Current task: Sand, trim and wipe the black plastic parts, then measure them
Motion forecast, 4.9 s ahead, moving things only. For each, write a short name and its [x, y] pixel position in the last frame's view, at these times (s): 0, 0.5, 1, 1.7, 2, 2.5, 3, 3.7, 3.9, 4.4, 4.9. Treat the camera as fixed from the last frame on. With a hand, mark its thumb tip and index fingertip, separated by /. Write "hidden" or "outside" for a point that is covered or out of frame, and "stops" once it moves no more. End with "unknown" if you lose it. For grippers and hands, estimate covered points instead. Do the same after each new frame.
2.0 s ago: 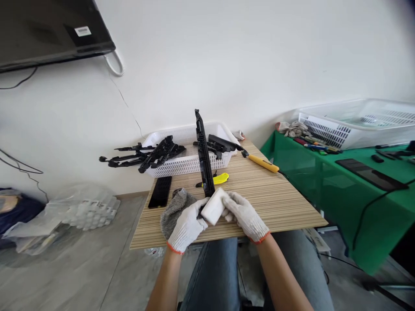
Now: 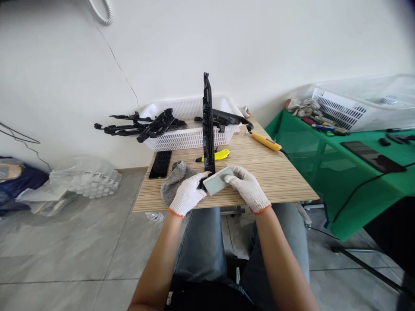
long black plastic part: [208, 130] [209, 129] [208, 130] [209, 131] [209, 131] [208, 131] [202, 131] [202, 131] [203, 132] [200, 131] [196, 127]
white and grey sanding block: [219, 181] [216, 185] [215, 183] [214, 185] [222, 174] [226, 173] [224, 175] [223, 171] [217, 176] [219, 173] [207, 172]
right hand: [225, 176]/[224, 170] [223, 179]/[221, 172] [222, 179]/[220, 173] [224, 176]/[222, 168] [229, 172]/[231, 159] [233, 168]/[237, 158] [231, 173]/[236, 180] [229, 173]/[229, 179] [224, 177]/[227, 182] [222, 182]/[223, 184] [212, 180]/[215, 183]

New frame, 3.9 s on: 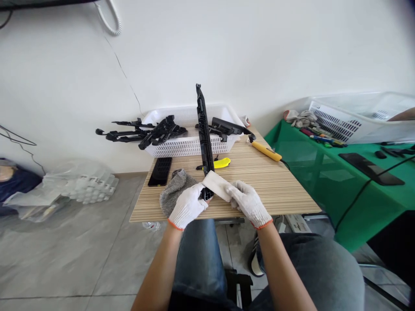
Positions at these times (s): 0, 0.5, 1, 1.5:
white and grey sanding block: [219, 186] [220, 182] [208, 181] [216, 177]
right hand: [226, 187]/[229, 192] [223, 192]/[224, 193] [213, 190]/[216, 192] [217, 187]/[217, 191]

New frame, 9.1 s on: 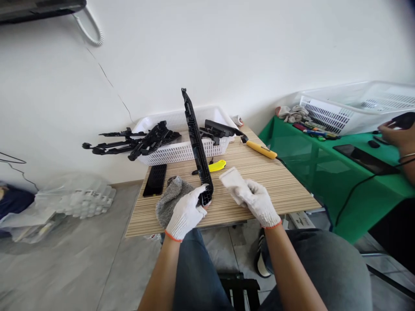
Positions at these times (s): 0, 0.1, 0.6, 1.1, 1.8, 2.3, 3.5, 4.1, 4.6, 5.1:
white and grey sanding block: [235, 185] [240, 180] [212, 187] [219, 182] [223, 176] [221, 177] [225, 178] stops
right hand: [232, 188]/[233, 191] [231, 192]/[232, 191] [214, 192]/[218, 200] [216, 192]/[216, 194] [218, 188]/[218, 191] [218, 189]/[220, 192] [216, 195]/[218, 197] [217, 192]/[223, 197] [219, 189]/[223, 194] [220, 189]/[224, 195]

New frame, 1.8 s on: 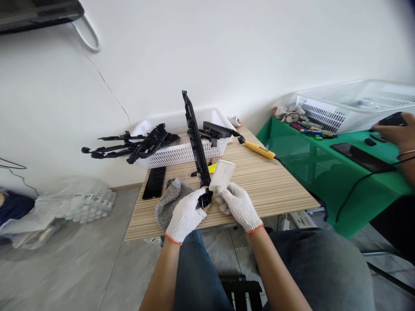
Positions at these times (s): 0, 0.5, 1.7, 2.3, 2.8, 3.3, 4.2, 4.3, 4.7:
white and grey sanding block: [222, 177] [220, 178] [224, 179] [222, 180] [224, 179] [225, 179] [218, 184] stops
right hand: [217, 189]/[218, 193] [217, 190]/[219, 194] [215, 196]/[217, 198] [216, 193]/[222, 198] [218, 190]/[222, 195] [219, 190]/[224, 196] [214, 197]/[214, 198] [214, 200]/[213, 199] [213, 200]/[212, 198]

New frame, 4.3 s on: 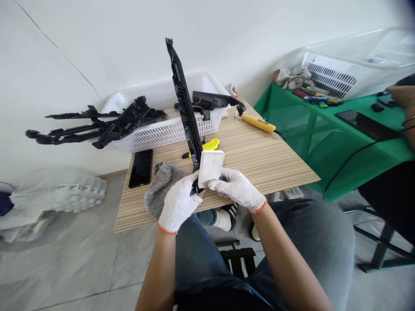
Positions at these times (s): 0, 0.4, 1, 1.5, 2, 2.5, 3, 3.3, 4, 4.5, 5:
white and grey sanding block: [211, 168] [213, 168] [209, 176] [209, 174] [213, 169] [216, 163] [216, 167] [215, 169] [214, 169] [217, 165] [221, 181]

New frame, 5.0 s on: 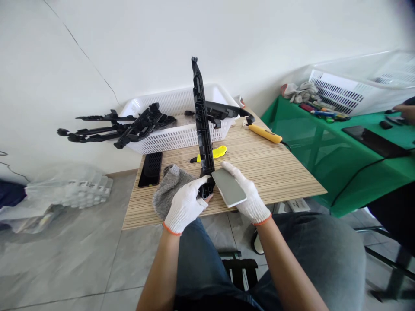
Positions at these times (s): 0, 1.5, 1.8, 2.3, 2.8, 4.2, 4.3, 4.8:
white and grey sanding block: [228, 187] [223, 169] [227, 166] [220, 180] [221, 170] stops
right hand: [223, 185]/[222, 165] [233, 173]/[231, 159] [230, 176]/[238, 156] [221, 184]/[217, 175] [221, 183]/[221, 183] [221, 183]/[223, 186] stops

